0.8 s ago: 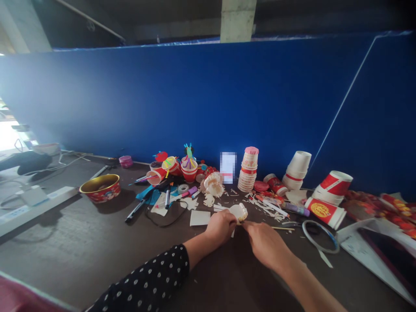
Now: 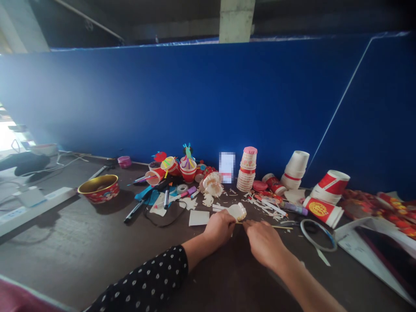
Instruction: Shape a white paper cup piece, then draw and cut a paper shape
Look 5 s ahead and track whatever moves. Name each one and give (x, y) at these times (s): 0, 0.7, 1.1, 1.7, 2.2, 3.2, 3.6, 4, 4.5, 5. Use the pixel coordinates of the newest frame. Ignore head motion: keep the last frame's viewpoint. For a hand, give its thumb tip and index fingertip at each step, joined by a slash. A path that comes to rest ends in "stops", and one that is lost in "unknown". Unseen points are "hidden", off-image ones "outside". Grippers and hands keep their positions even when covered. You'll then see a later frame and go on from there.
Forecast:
right hand: (252, 231)/(243, 228) (252, 230)/(244, 227) (253, 229)/(244, 226) (252, 227)/(243, 223) (249, 218)/(245, 224) (240, 216)/(234, 219) (241, 217)/(239, 223) (239, 218)/(236, 224) (241, 217)/(232, 214) (243, 218)/(234, 213)

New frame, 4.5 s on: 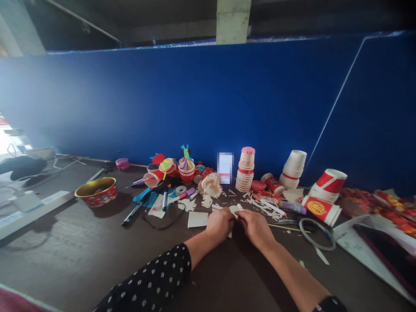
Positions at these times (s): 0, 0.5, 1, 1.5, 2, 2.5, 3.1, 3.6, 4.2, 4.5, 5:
thin wooden skewer: (276, 226) (277, 226) (276, 226) (276, 226) (276, 226) (276, 226) (256, 219) (265, 228) (284, 236) (285, 235) (282, 233)
left hand: (232, 220)/(233, 224) (233, 219)/(234, 223) (233, 219)/(233, 224) (232, 221)/(236, 223) (233, 219)/(233, 222) (229, 222)/(235, 221) (236, 235)/(234, 235) (232, 233)/(232, 236) (240, 237)/(237, 235) (240, 238)/(237, 238) (235, 232)/(234, 235)
right hand: (240, 217)/(232, 215) (242, 219)/(233, 213) (240, 217)/(237, 224) (238, 217)/(235, 225) (238, 217)/(236, 225) (239, 217)/(237, 224) (258, 217)/(254, 215) (249, 223)/(249, 229) (248, 232)/(243, 237) (249, 232)/(244, 237) (245, 234)/(242, 237)

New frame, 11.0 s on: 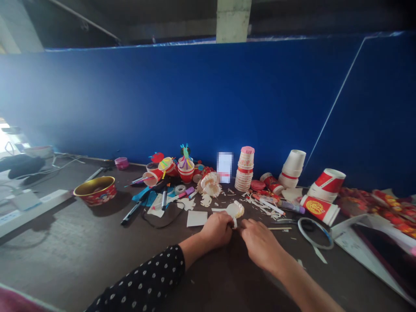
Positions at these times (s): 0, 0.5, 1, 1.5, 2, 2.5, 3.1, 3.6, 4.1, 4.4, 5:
thin wooden skewer: (274, 228) (272, 226) (270, 226) (268, 225) (267, 224) (267, 223) (264, 224) (264, 223) (272, 223) (269, 222) (268, 221)
left hand: (227, 228)/(234, 229) (231, 229)/(233, 230) (232, 225)/(234, 230) stops
right hand: (249, 233)/(239, 236) (246, 231)/(238, 232) (247, 231)/(238, 228) (245, 231)/(237, 230) (242, 231)/(236, 226) (250, 231)/(239, 222) (248, 233)/(235, 222) (244, 230)/(234, 223) (249, 228)/(239, 224) (252, 231)/(243, 227) (254, 232)/(240, 224)

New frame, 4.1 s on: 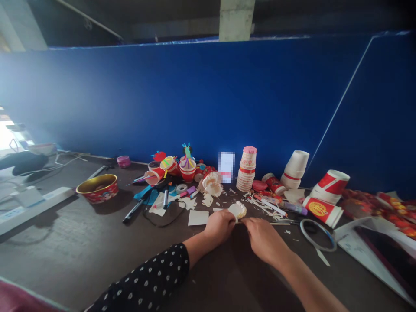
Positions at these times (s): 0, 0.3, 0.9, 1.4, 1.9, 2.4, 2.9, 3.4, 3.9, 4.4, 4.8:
right hand: (250, 229)/(241, 225) (254, 232)/(244, 227) (255, 232)/(242, 224) (254, 229)/(242, 222) (256, 230)/(246, 226) (256, 230)/(246, 226) (255, 230)/(246, 226) (255, 229)/(246, 225) (253, 226)/(243, 222) (251, 220)/(245, 223) (251, 216)/(247, 222)

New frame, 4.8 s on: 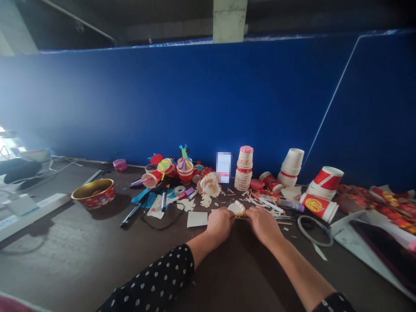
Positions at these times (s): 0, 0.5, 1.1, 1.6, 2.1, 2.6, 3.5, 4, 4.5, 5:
thin wooden skewer: (280, 223) (282, 224) (277, 224) (277, 224) (276, 224) (276, 223) (276, 223) (256, 221) (266, 227) (264, 231)
left hand: (234, 217)/(232, 222) (234, 217)/(233, 222) (232, 217)/(232, 222) (232, 217)/(233, 222) (231, 218)/(233, 221) (230, 224)/(234, 223) (232, 237)/(234, 232) (233, 237)/(234, 233) (236, 235)/(234, 235) (236, 234)/(234, 235)
right hand: (250, 215)/(246, 221) (248, 210)/(242, 207) (240, 214)/(239, 221) (240, 214)/(237, 221) (239, 215)/(235, 220) (237, 215)/(237, 224) (237, 216)/(235, 221) (257, 218)/(254, 219) (251, 225)/(250, 230) (249, 230)/(247, 235)

